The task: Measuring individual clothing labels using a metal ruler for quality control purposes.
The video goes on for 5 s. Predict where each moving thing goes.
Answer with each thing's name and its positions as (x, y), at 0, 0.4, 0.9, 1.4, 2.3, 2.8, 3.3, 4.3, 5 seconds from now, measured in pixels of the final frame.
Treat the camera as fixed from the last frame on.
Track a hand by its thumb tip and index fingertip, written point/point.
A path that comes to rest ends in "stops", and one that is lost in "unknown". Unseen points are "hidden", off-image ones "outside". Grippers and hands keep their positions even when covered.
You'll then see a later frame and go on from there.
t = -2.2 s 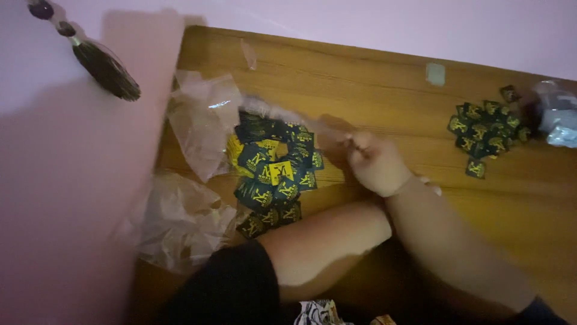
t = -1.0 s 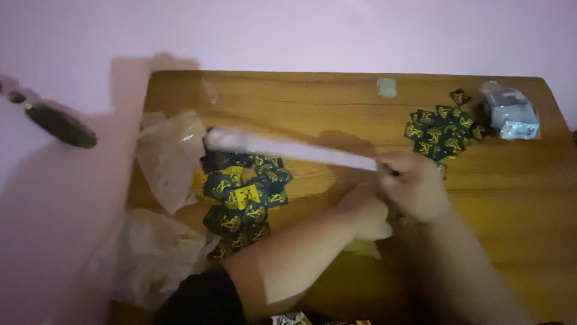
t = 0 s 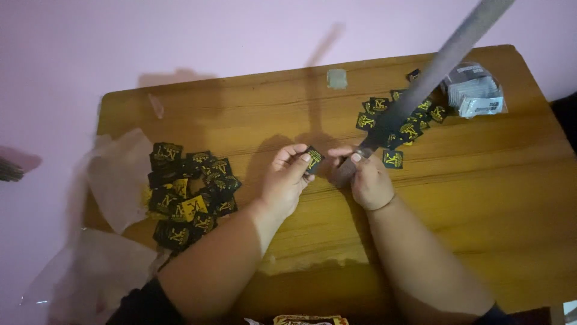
long metal ruler: (424, 88) (432, 161) (406, 162) (411, 165) (408, 162) (417, 153) (405, 153) (410, 157) (413, 159)
black and yellow clothing label: (312, 160) (308, 161) (317, 159) (317, 161) (320, 160) (327, 168) (325, 167) (325, 160) (324, 160)
left hand: (308, 157)/(306, 149) (301, 154)/(301, 146) (309, 160)/(307, 150) (308, 159)/(307, 152) (308, 159)/(309, 152) (310, 161)/(312, 153) (317, 163)/(317, 156) (317, 165)/(319, 157) (314, 161)/(315, 154)
right hand: (353, 151)/(333, 151) (335, 154)/(327, 154) (326, 163)/(321, 151) (331, 163)/(324, 159) (332, 163)/(328, 166) (332, 168)/(329, 154) (337, 160)/(335, 137) (336, 158)/(334, 148) (333, 157)/(327, 148)

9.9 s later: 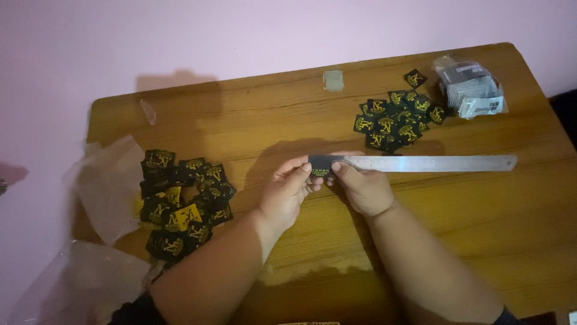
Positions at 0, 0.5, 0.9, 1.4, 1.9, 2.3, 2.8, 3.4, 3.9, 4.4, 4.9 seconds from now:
long metal ruler: (413, 163) (419, 155) (406, 161) (408, 152) (410, 161) (410, 162) (405, 158) (401, 159) (405, 158) (413, 150) (413, 153)
left hand: (308, 169)/(312, 160) (308, 168)/(311, 158) (306, 166)/(306, 160) (297, 160)/(299, 152) (304, 165)/(304, 159) (305, 167)/(305, 160) (305, 168)/(304, 161) (306, 168)/(305, 159) (305, 169)/(307, 161) (309, 169)/(310, 164) (314, 169)/(314, 162)

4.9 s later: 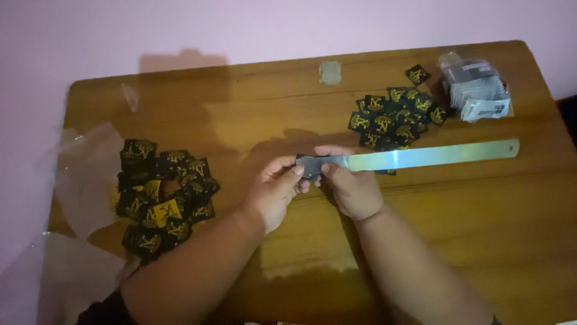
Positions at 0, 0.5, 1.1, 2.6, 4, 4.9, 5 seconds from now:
long metal ruler: (408, 158) (389, 155) (398, 158) (432, 263) (348, 258) (351, 258) (358, 265)
left hand: (303, 169)/(304, 161) (300, 166)/(303, 162) (303, 172)/(302, 168) (160, 258)/(139, 250) (227, 282)/(225, 253) (233, 291)/(240, 264) (228, 290)/(238, 265)
right hand: (321, 167)/(318, 150) (314, 165)/(315, 152) (320, 169)/(317, 154) (341, 266)/(336, 249) (263, 266)/(261, 244) (265, 264)/(260, 247) (264, 267)/(260, 251)

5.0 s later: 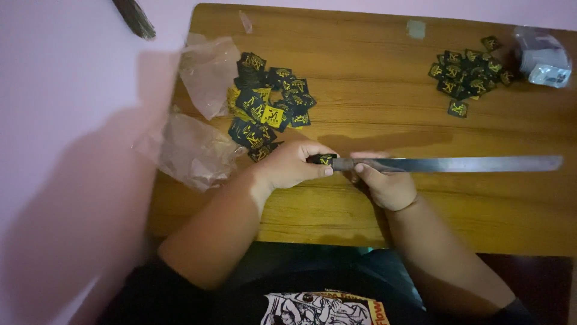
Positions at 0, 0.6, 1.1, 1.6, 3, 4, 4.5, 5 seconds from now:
long metal ruler: (446, 164) (433, 168) (433, 167) (423, 162) (438, 158) (436, 161) (436, 162) (422, 165)
black and yellow clothing label: (323, 160) (330, 156) (333, 166) (333, 167) (344, 163) (342, 161) (341, 164) (337, 156)
left hand: (331, 172)/(337, 158) (327, 158)/(334, 146) (333, 169)/(342, 152) (335, 170)/(341, 153) (331, 161)/(336, 156) (330, 161)/(334, 156) (332, 160)/(337, 155) (325, 152)/(329, 153)
right hand: (354, 167)/(350, 156) (356, 166)/(352, 168) (337, 171)/(339, 157) (343, 166)/(342, 157) (350, 163)/(353, 157) (351, 160)/(353, 163) (350, 163)/(355, 166) (345, 169)/(347, 161)

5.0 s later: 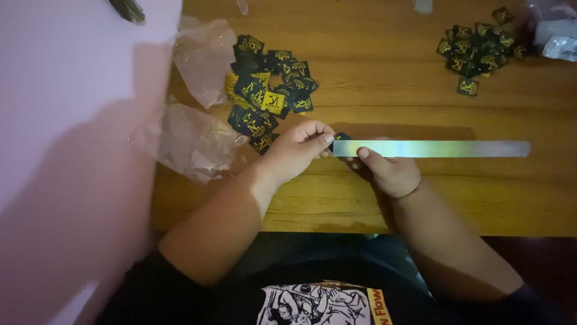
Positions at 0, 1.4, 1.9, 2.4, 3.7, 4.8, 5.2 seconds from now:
long metal ruler: (432, 148) (451, 145) (452, 141) (457, 134) (430, 129) (431, 134) (446, 131)
black and yellow clothing label: (342, 142) (348, 152) (350, 152) (351, 152) (346, 150) (347, 151) (348, 146)
left hand: (330, 137)/(334, 139) (338, 149)/(338, 147) (338, 149)/(340, 146) (338, 149)/(338, 147) (337, 141)/(341, 141) stops
right hand: (350, 155)/(352, 147) (358, 147)/(357, 152) (361, 146)/(363, 148) (364, 147)/(364, 141) (361, 148)/(358, 139) (365, 147)/(357, 146) (362, 146)/(359, 155)

